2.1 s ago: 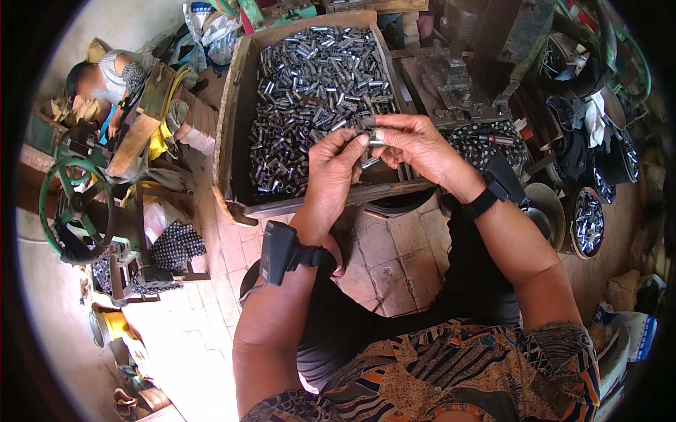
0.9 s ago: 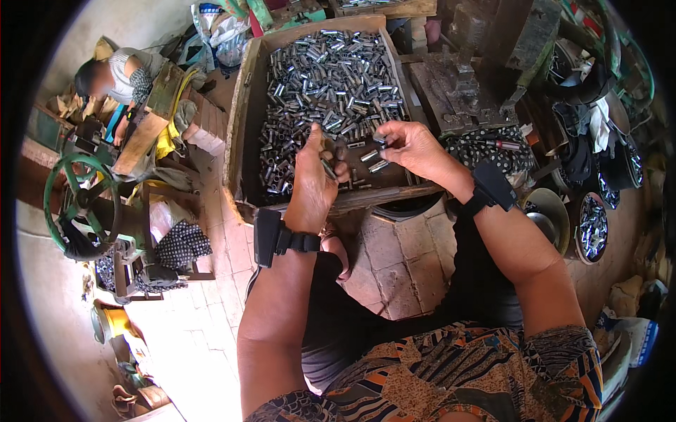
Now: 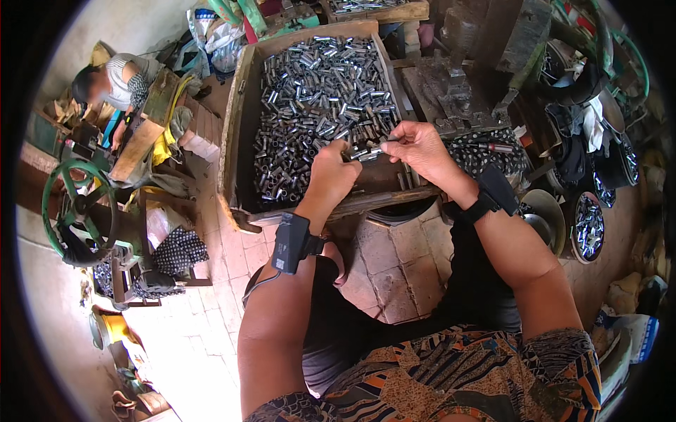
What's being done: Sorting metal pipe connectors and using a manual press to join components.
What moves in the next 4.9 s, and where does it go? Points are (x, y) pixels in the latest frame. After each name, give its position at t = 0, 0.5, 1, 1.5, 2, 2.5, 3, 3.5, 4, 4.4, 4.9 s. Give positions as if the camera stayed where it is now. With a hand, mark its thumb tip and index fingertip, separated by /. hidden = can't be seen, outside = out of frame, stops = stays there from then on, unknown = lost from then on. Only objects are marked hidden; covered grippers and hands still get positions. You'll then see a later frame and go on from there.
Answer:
shiny metal pipe connector: (346, 156) (363, 150) (371, 146) (378, 148) (384, 149) (397, 141) (403, 128) (427, 92) (428, 82) (429, 82) (392, 93)
left hand: (356, 163)/(351, 155) (354, 150)/(350, 147) (361, 150)/(361, 143) (369, 153)/(368, 146) (378, 151)/(379, 149) (387, 141)/(386, 138) (398, 127)/(399, 124) (422, 94)/(421, 90) (433, 85)/(428, 81) (436, 84)/(431, 82) (392, 75)/(394, 85)
right hand: (382, 145)/(389, 145) (384, 143)/(388, 144) (390, 137)/(391, 142) (395, 139)/(395, 143) (394, 141)/(396, 145) (467, 112)/(466, 105) (591, 96)/(611, 89) (571, 79)/(574, 76) (586, 42)/(586, 48) (575, 77)/(574, 76) (569, 83)/(572, 82)

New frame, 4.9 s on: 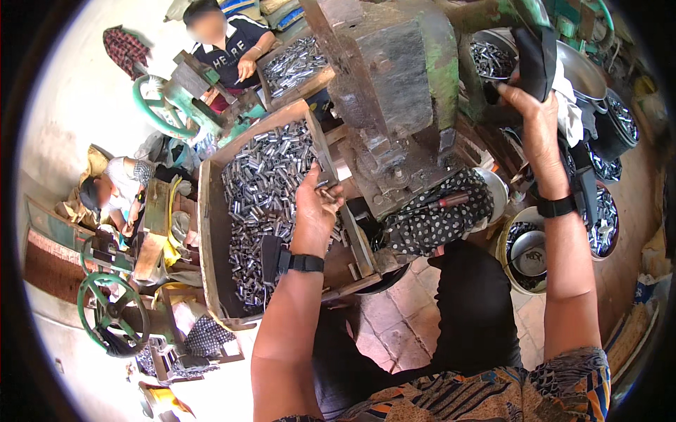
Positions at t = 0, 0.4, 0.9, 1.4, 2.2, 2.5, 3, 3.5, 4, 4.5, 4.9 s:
shiny metal pipe connector: (323, 185) (355, 175) (363, 155) (360, 158) hidden hidden hidden hidden hidden hidden hidden
green press handwheel with black wrapped grip: (507, 37) (500, 39) (499, 45) (496, 43) (488, 21) stops
left hand: (317, 167)/(324, 175) (347, 174)/(346, 167) (360, 152)/(357, 149) (363, 159)/(357, 154) (293, 247)/(294, 239) (227, 264)/(228, 255) (212, 272)/(214, 260) (231, 266)/(231, 256) (275, 257)/(273, 251) (281, 265)/(282, 258) (279, 263)/(275, 252)
right hand: (505, 91)/(510, 85) (509, 62)/(510, 57) (511, 34)/(511, 34) (507, 72)/(508, 69) (365, 230)/(358, 203) (270, 244)/(265, 228) (254, 249)/(249, 238) (305, 274)/(291, 265) (302, 229)/(294, 225) (292, 233)/(282, 227) (291, 241)/(283, 234)

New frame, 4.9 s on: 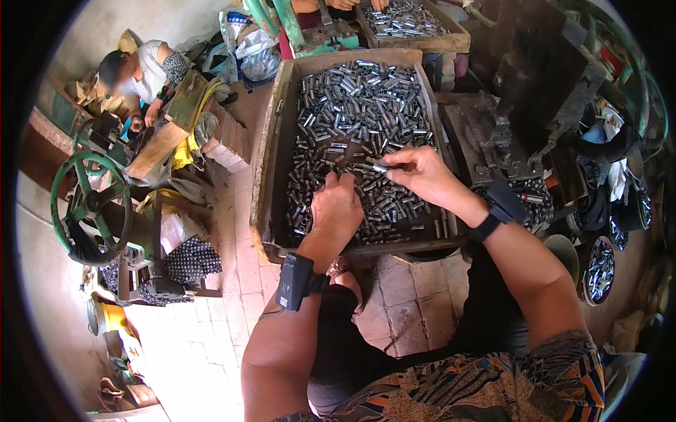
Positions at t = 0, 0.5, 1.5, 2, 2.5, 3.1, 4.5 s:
shiny metal pipe connector: (380, 168) (383, 371) (404, 236) (406, 197) (412, 200) (424, 198) (420, 209)
left hand: (352, 195)/(351, 181) (367, 196)/(373, 182) (375, 200)/(375, 187) (394, 195)/(397, 186) (415, 211)/(418, 206) (389, 196)/(392, 192) (413, 215)/(418, 207)
right hand: (389, 174)/(381, 164) (409, 385)/(403, 376) (414, 410)/(419, 398) (419, 206)/(412, 187) (420, 214)/(412, 191) (423, 207)/(420, 190) (437, 208)/(438, 201)

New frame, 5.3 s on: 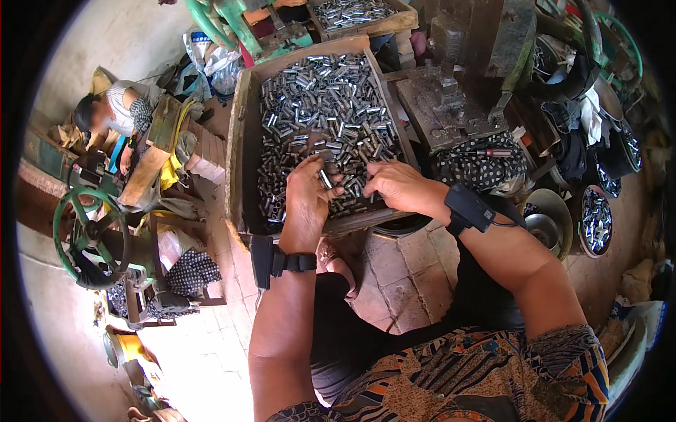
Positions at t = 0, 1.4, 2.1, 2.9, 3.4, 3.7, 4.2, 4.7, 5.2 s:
shiny metal pipe connector: (325, 179) (371, 173) (375, 172) (394, 160) (396, 150) (410, 128) (423, 97) (423, 95) (419, 111)
left hand: (315, 159)/(325, 156) (357, 177)/(358, 172) (364, 173)/(361, 172) (386, 161)/(385, 160) (389, 146)/(387, 141) (405, 126)/(405, 122) (416, 97)/(413, 93) (426, 94)/(423, 91) (413, 107)/(410, 110)
right hand: (386, 193)/(371, 192) (383, 177)/(377, 166) (387, 175)/(385, 165) (420, 151)/(420, 139) (580, 88)/(599, 74) (552, 79)/(558, 72) (571, 46)/(570, 47) (562, 72)/(564, 70) (555, 76)/(559, 75)

